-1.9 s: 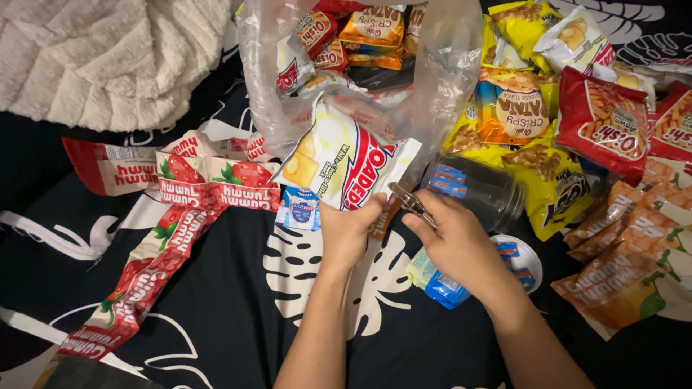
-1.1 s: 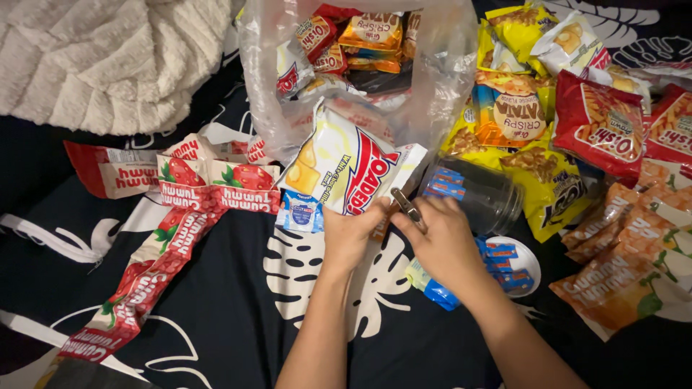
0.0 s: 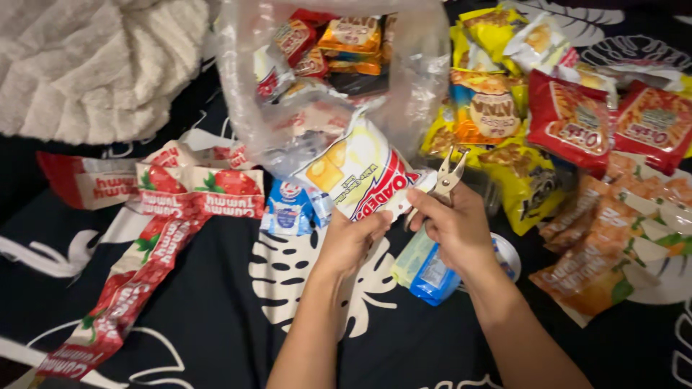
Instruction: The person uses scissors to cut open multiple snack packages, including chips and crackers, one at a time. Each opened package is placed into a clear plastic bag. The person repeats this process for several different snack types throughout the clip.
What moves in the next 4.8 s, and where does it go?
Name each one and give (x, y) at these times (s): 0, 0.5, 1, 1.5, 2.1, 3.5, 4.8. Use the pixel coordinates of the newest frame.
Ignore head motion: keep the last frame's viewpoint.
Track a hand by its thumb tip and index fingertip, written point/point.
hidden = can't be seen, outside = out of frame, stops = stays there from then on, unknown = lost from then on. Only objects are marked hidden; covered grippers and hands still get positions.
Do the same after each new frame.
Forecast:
metal hand-held hole punch: (443, 182) outside (665, 152) (288, 86) (337, 48) (417, 192) (387, 203)
white Loaded snack packet: (363, 173) (662, 82) (626, 101) hidden hidden (616, 138) (616, 138)
white Loaded snack packet: (270, 73) (270, 73) (270, 73) (282, 77) (295, 82) (342, 180) (313, 163)
left hand: (389, 216)/(383, 192) (384, 208)/(372, 164) (327, 189)/(312, 171) (298, 194)/(281, 181) (307, 195)/(301, 183) (336, 187)/(333, 169) (348, 193)/(333, 171)
right hand: (413, 192)/(417, 190) (680, 129)/(675, 139) (643, 122)/(619, 125) (302, 95)/(296, 80) (327, 60)/(330, 44) (386, 203)/(386, 204) (382, 214)/(391, 193)

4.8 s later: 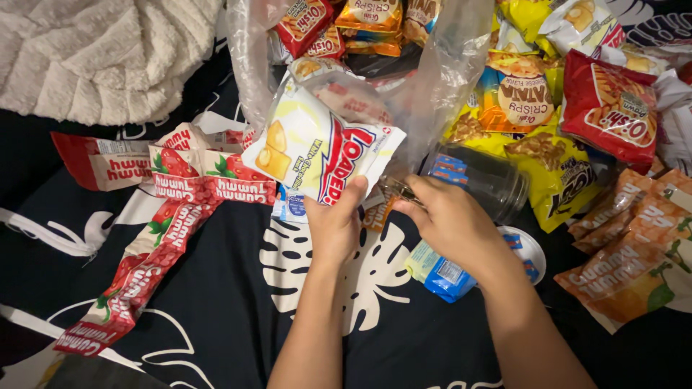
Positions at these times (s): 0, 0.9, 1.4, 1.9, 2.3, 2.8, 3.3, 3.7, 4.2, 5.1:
metal hand-held hole punch: (402, 190) (390, 186) (394, 191) (396, 189) (423, 172) (452, 165) (622, 127) (679, 141) (351, 52) (375, 8)
white Loaded snack packet: (322, 146) (319, 145) (324, 147) (325, 145) (333, 145) (362, 148) (553, 65) (567, 85) (548, 89) (548, 89)
white Loaded snack packet: (316, 69) (316, 69) (316, 69) (316, 69) (316, 69) (316, 69) (316, 69) (316, 69) (316, 69) (335, 36)
left hand: (360, 179)/(345, 155) (365, 176)/(354, 163) (367, 178)/(359, 167) (367, 178)/(359, 164) (370, 181)/(360, 163) (396, 189)/(395, 176) (386, 188)/(360, 146) (352, 180)/(335, 153) (320, 178)/(307, 162) (313, 178)/(305, 164)
right hand: (396, 203)/(406, 180) (391, 200)/(402, 178) (376, 208)/(390, 197) (398, 207)/(403, 181) (404, 183)/(412, 174) (409, 183)/(418, 185) (579, 115)/(586, 116) (639, 109)/(646, 107) (348, 64)/(357, 43) (371, 30)/(385, 20)

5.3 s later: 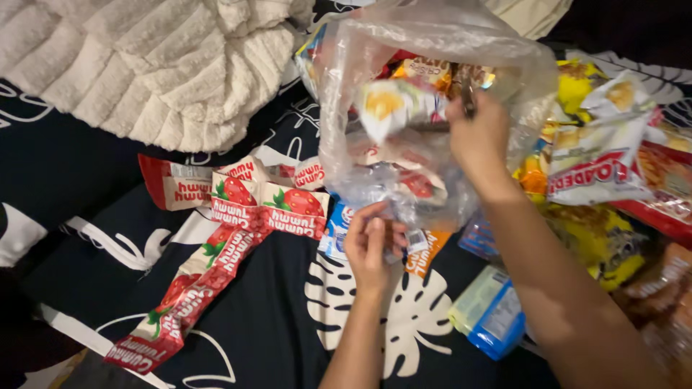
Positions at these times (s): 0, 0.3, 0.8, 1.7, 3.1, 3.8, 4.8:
metal hand-held hole punch: (468, 97) (525, 222) (541, 234) (582, 220) (457, 239) (449, 240) (446, 247)
white Loaded snack packet: (400, 107) (453, 241) (454, 246) (470, 218) (387, 198) (389, 201) (390, 204)
left hand: (379, 219)/(385, 204) (367, 240)/(394, 189) (449, 275)/(442, 227) (367, 233)/(436, 222) (418, 230)/(411, 210) (421, 233)/(416, 215) (419, 235)/(415, 217)
right hand: (452, 102)/(461, 98) (501, 204)/(506, 203) (504, 219)/(508, 215) (528, 214)/(528, 216) (450, 257)/(465, 237) (445, 256)/(458, 232) (430, 257)/(436, 245)

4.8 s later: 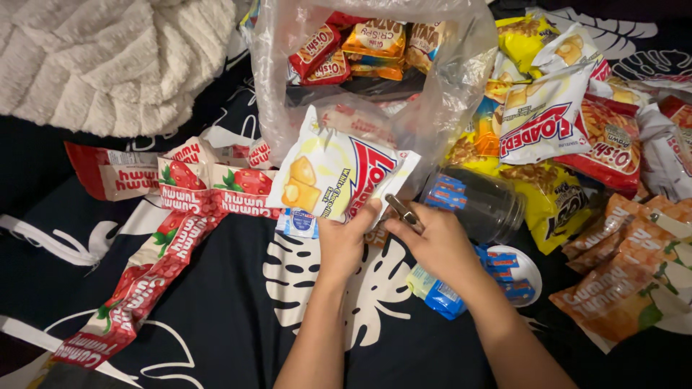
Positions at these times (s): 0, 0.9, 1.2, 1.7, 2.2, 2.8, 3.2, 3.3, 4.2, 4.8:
metal hand-held hole punch: (404, 213) (434, 195) (433, 196) (449, 190) outside (477, 93) (386, 62) (406, 39) (384, 64) (514, 184)
white Loaded snack packet: (342, 173) (357, 173) (360, 172) (375, 175) (686, 100) (651, 107) stops
white Loaded snack packet: hidden hidden hidden hidden hidden hidden hidden hidden (358, 33) (412, 165)
left hand: (375, 202)/(370, 185) (390, 205)/(387, 192) (392, 206)/(388, 192) (407, 217)/(401, 190) (400, 215)/(377, 165) (350, 156)/(338, 141) (322, 137)/(310, 115) (328, 143)/(317, 120) (329, 150)/(316, 128) (397, 198)/(386, 160)
right hand: (388, 224)/(395, 212) (417, 200)/(412, 197) (414, 201)/(413, 203) (420, 196)/(422, 192) outside (461, 137)/(468, 129) (375, 71)/(384, 69) (395, 38)/(407, 25) (375, 80)/(369, 51) (484, 188)/(472, 174)

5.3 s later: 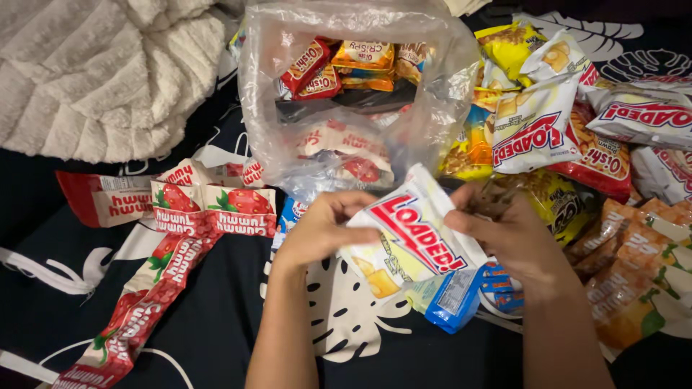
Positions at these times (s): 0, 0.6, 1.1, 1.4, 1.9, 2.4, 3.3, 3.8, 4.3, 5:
metal hand-held hole punch: (492, 200) (455, 206) (427, 207) (422, 207) (408, 205) (405, 205) (408, 211) (431, 197) (450, 194) outside
white Loaded snack packet: (409, 240) (390, 170) (331, 153) (354, 152) (345, 152) (340, 151) (348, 152) (359, 152) (383, 160) (684, 106)
left hand: (382, 238)/(389, 214) (389, 197)/(372, 168) (315, 178)/(345, 172) (370, 191)/(349, 157) (373, 190)/(339, 159) (371, 191)/(338, 161) (377, 190)/(349, 162) (385, 192)/(361, 163) (409, 199)/(375, 168) (414, 207)/(382, 157)
right hand: (454, 217)/(455, 209) (416, 206)/(422, 192) (414, 222)/(416, 208) (409, 220)/(418, 198) (403, 219)/(414, 201) (398, 221)/(406, 203) (395, 227)/(403, 209) (407, 207)/(405, 205) (427, 199)/(424, 200) outside/(682, 127)

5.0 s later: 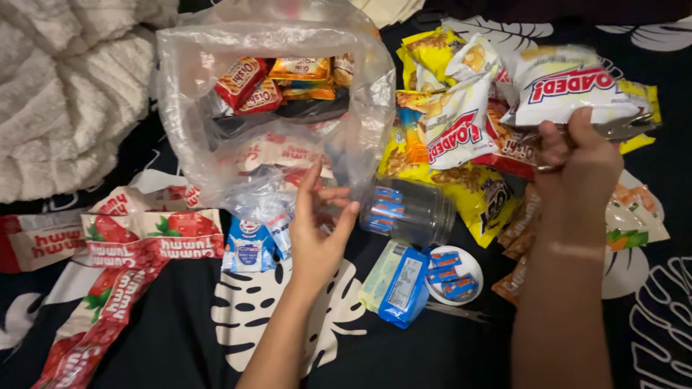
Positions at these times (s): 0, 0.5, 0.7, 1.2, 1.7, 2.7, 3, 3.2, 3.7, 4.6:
metal hand-held hole punch: (616, 132) (513, 127) (326, 98) (315, 89) (322, 78) (396, 195) (410, 195) (439, 182) (373, 208) (349, 217)
white Loaded snack packet: (570, 89) (492, 81) stops
orange and blue Crispy Patata packet: (301, 69) (301, 69) (301, 69) (301, 69) (292, 70) (305, 162) (325, 170) (331, 173) (254, 163) (251, 164)
left hand: (354, 208)/(316, 163) (285, 191)/(262, 169) (268, 190)/(243, 170) (254, 193)/(230, 174) (259, 196)/(238, 177) (315, 196)/(295, 171) (339, 211)/(317, 172) (353, 219)/(334, 177) (252, 201)/(282, 175) (267, 200)/(279, 179)
right hand: (585, 111)/(578, 106) (459, 124)/(475, 105) (311, 121)/(311, 125) (315, 57)/(311, 54) (330, 52)/(321, 51) (386, 186)/(380, 178) (385, 185)/(404, 179) (387, 181)/(416, 180) (351, 219)/(351, 200) (335, 232)/(347, 214)

